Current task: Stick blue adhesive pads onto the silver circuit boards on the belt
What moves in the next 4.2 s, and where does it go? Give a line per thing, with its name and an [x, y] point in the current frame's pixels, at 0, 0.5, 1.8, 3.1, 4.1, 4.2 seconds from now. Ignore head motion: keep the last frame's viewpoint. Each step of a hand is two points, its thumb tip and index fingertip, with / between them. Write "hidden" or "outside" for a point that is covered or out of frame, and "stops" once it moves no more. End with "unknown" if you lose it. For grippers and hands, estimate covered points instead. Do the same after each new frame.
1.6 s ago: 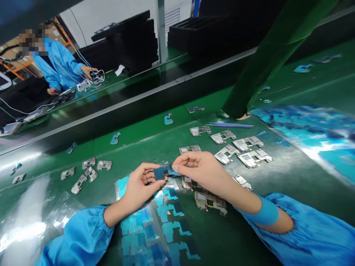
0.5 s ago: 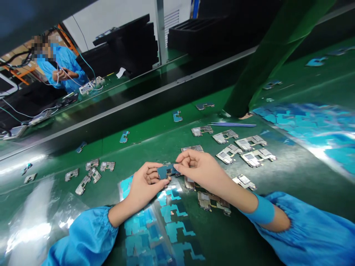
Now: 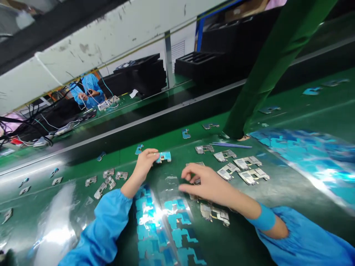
silver circuit board: [164, 157] [178, 144] stops
blue adhesive pad: [164, 157] [178, 144] stops
blue adhesive pad: [174, 205] hidden [226, 126] [193, 165] stops
left hand: [162, 156]/[160, 156] [167, 171]/[167, 166] [177, 184]/[180, 180] [196, 173]/[192, 162] stops
right hand: [178, 187]/[180, 181] [170, 199]/[162, 188] [236, 134]/[232, 136] [198, 165]/[204, 165] stops

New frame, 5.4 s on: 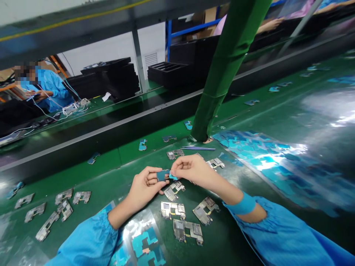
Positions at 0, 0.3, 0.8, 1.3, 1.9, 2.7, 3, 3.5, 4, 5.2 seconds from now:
silver circuit board: [166, 176] [166, 177] [166, 174] [163, 171] [143, 144] stops
blue adhesive pad: [165, 175] [165, 176] [166, 173] [163, 170] [143, 144] stops
blue adhesive pad: [144, 240] [144, 240] [144, 240] hidden hidden hidden [160, 149] [160, 156] [171, 153] [172, 162]
clear plastic backing sheet: [144, 239] [144, 239] [144, 239] [144, 239] [144, 239] [141, 173] [139, 192] [137, 215] [140, 223] [147, 229]
left hand: [169, 185]/[161, 173] [169, 185]/[161, 174] [168, 183]/[159, 171] [157, 168]/[155, 170] [123, 145]/[121, 142] unknown
right hand: [171, 174]/[173, 175] [172, 175]/[173, 175] [169, 160]/[174, 166] [166, 175]/[166, 170] [149, 239]/[133, 220] [155, 188]/[159, 188] [172, 160]/[172, 158] [170, 154]/[168, 152] [181, 158]/[183, 159] [183, 160]/[184, 161]

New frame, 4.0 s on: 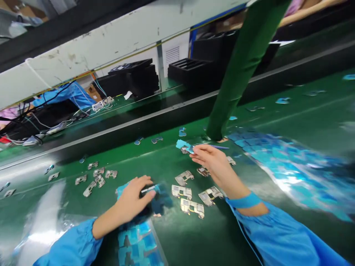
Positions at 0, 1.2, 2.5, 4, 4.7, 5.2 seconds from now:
silver circuit board: hidden [177, 155] [168, 157] [170, 155] [148, 143] [145, 143]
blue adhesive pad: [184, 146] [185, 147] [169, 159] [171, 157] [148, 143] [144, 144]
blue adhesive pad: [160, 202] [160, 202] [160, 202] [160, 202] [160, 202] [164, 185]
clear plastic backing sheet: [155, 195] [160, 200] [160, 200] [160, 200] [160, 200] [161, 187]
left hand: [154, 193]/[153, 185] [178, 167]/[175, 159] [176, 175]/[171, 167] [177, 174]/[169, 167] [147, 140]/[146, 141] [161, 189]/[160, 187]
right hand: [192, 149]/[194, 151] [193, 150]/[195, 152] [181, 164]/[183, 168] [180, 165]/[183, 165] [165, 202]/[157, 192] [167, 185]/[164, 185]

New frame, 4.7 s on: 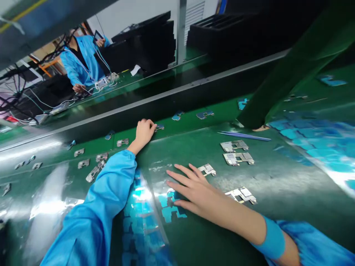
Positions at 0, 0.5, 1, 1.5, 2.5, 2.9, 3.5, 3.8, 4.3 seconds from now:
silver circuit board: [123, 142] [123, 142] [128, 141] [160, 148] [178, 174] [179, 174] [180, 175] [180, 174] [162, 139]
blue adhesive pad: [167, 198] [175, 180] [184, 158] [187, 161] [179, 174] [179, 174] [179, 174] [179, 174] [162, 139]
clear plastic backing sheet: [167, 194] [172, 181] [168, 196] stops
left hand: [156, 124]/[155, 125] [174, 185]/[171, 182] [132, 145]/[130, 140] [158, 156]/[155, 148] [181, 186]/[174, 170] [181, 185]/[174, 171] [180, 184]/[174, 171] [180, 183]/[174, 171] [163, 147]/[156, 138]
right hand: [176, 199]/[167, 186] [182, 181]/[177, 181] [194, 167]/[198, 165] [198, 163]/[201, 160] [185, 172]/[192, 177] [186, 171]/[192, 178] [188, 171]/[191, 177] [189, 172]/[191, 177] [184, 182]/[189, 184]

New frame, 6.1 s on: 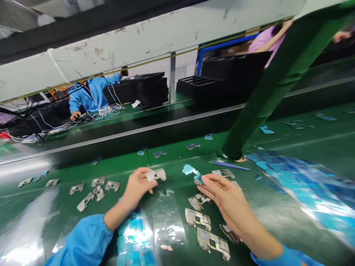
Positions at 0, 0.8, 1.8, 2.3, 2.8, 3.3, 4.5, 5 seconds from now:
silver circuit board: [156, 175] [181, 203] [182, 206] [182, 207] [136, 154] [140, 155] [183, 197] [184, 198]
blue adhesive pad: [191, 171] [181, 203] [181, 205] [181, 206] [136, 154] [140, 155] [182, 196] [183, 198]
left hand: [154, 180]/[149, 172] [183, 216]/[178, 198] [183, 216]/[178, 201] [182, 213]/[176, 198] [135, 158]/[131, 149] [139, 160]/[136, 149] [181, 207]/[178, 191] [182, 212]/[178, 193]
right hand: [201, 179]/[201, 181] [188, 201]/[192, 206] [188, 201]/[193, 206] [190, 201]/[197, 205] [178, 241]/[171, 232] [180, 236]/[169, 228] [193, 195]/[193, 193] [195, 196]/[192, 198]

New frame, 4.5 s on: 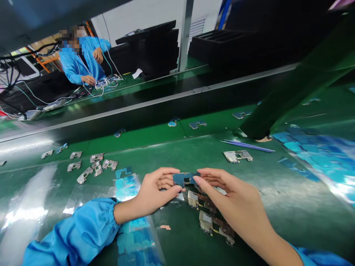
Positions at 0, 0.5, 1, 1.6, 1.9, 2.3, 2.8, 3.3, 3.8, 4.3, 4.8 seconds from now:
blue adhesive pad: [185, 179] [186, 181] [188, 183] [193, 176] [186, 182] [186, 183] [186, 183] [187, 183] [188, 183] [188, 182] [185, 179]
left hand: [183, 190]/[180, 173] [184, 196]/[180, 175] [183, 195]/[180, 174] [185, 194]/[179, 172] [185, 196]/[181, 177] [185, 197]/[181, 176] [184, 195]/[181, 179] [184, 194]/[179, 181] [187, 194]/[179, 182] [186, 192]/[178, 181] [179, 166]/[174, 169]
right hand: [198, 178]/[198, 176] [201, 180]/[196, 182] [199, 180]/[203, 185] [205, 174]/[207, 177] [196, 181]/[199, 184] [196, 180]/[199, 184] [196, 181]/[200, 185] [197, 180]/[199, 186] [196, 180]/[199, 187] [196, 180]/[203, 184] [189, 180]/[192, 176]

